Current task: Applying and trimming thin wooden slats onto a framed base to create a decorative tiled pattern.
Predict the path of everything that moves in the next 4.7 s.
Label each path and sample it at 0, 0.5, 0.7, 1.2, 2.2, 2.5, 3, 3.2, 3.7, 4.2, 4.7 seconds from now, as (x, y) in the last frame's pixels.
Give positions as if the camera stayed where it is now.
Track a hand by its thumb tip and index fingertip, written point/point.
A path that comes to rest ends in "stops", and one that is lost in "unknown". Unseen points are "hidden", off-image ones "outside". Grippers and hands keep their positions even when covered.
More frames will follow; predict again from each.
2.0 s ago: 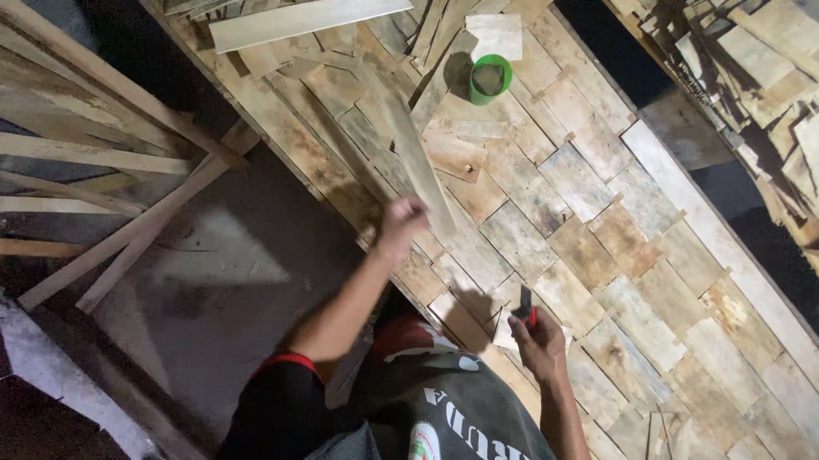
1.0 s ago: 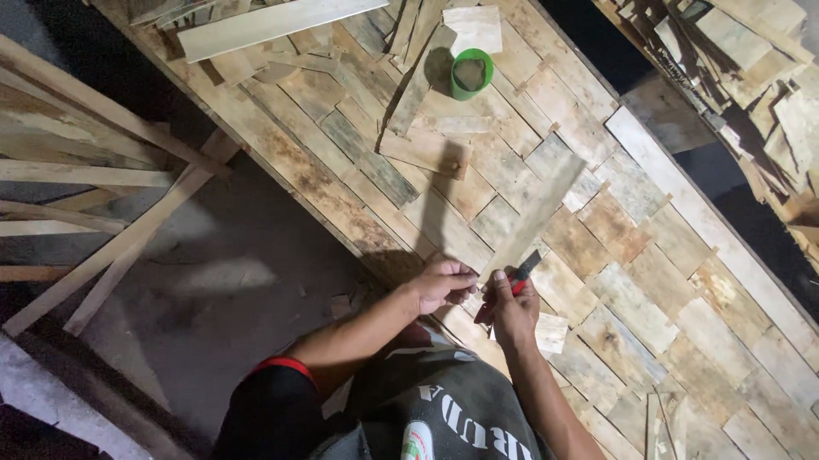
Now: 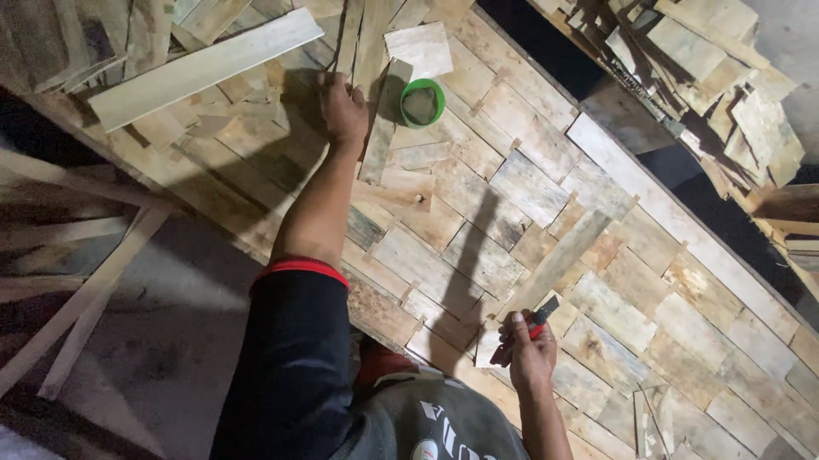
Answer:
red utility knife: (532, 327) (526, 326) (528, 332) (530, 336) (523, 357) (523, 363) (617, 451) outside outside outside outside
long thin wooden slat: (557, 266) (546, 260) (548, 265) (552, 272) (547, 294) (534, 300) (609, 395) (655, 431) (711, 459) (719, 437) (708, 413)
bunch of wooden slats: (365, 38) (375, 29) (373, 31) (264, 53) (328, 183) (395, 212) (564, 314) (647, 357) (767, 410) (802, 411) (776, 402)
short wide wooden slat: hidden hidden hidden hidden hidden hidden hidden (571, 303) (578, 323) stops
left hand: (362, 91)/(349, 80) (374, 84)/(335, 51) (364, 82)/(330, 54) (305, 118)/(288, 119) (348, 222)/(348, 218) (388, 251)/(367, 235) (510, 328)/(498, 306) (574, 360)/(565, 337) (672, 405)/(664, 387) (717, 402)/(705, 393) (705, 396)/(697, 390)
right hand: (519, 315)/(515, 317) (512, 316)/(508, 317) (514, 319)/(511, 318) (516, 326)/(514, 324) (507, 345)/(506, 347) (510, 356)/(508, 357) (602, 451)/(601, 444) outside outside outside (698, 459)/(697, 449)

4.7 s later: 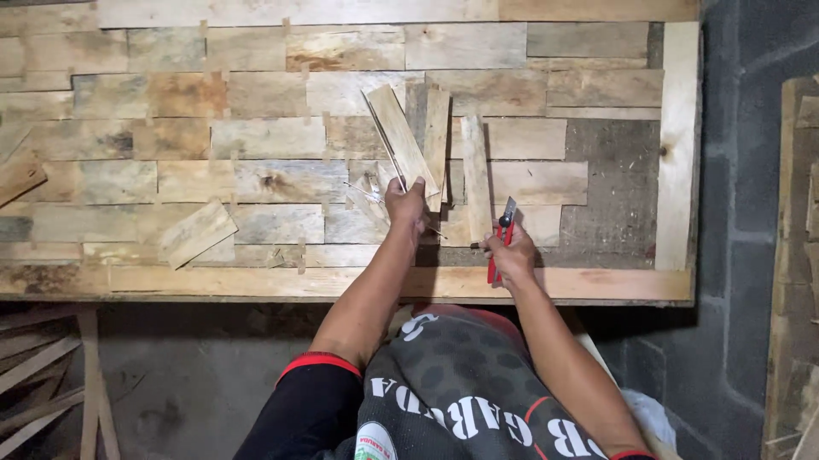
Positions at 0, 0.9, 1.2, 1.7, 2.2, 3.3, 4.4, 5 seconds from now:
red utility knife: (503, 235) (530, 240) (534, 240) (535, 236) (541, 233) (606, 229) (651, 168) (643, 156)
long thin wooden slat: (476, 179) (485, 185) (481, 190) (455, 204) (464, 209) (531, 200) (602, 141) (597, 131)
bunch of wooden slats: (409, 143) (389, 145) (368, 128) stops
left hand: (420, 176)/(412, 175) (374, 186)/(364, 183) (360, 182)/(348, 180) (401, 189)/(393, 185) (408, 193)/(398, 189) (462, 185)/(467, 187) (511, 155)/(525, 133) (518, 154)/(529, 131)
right hand: (487, 234)/(492, 222) (518, 231)/(517, 222) (520, 232)/(521, 223) (517, 229)/(523, 218) (539, 234)/(538, 233) (590, 214)/(614, 197) (639, 152)/(674, 144) (627, 142)/(658, 133)

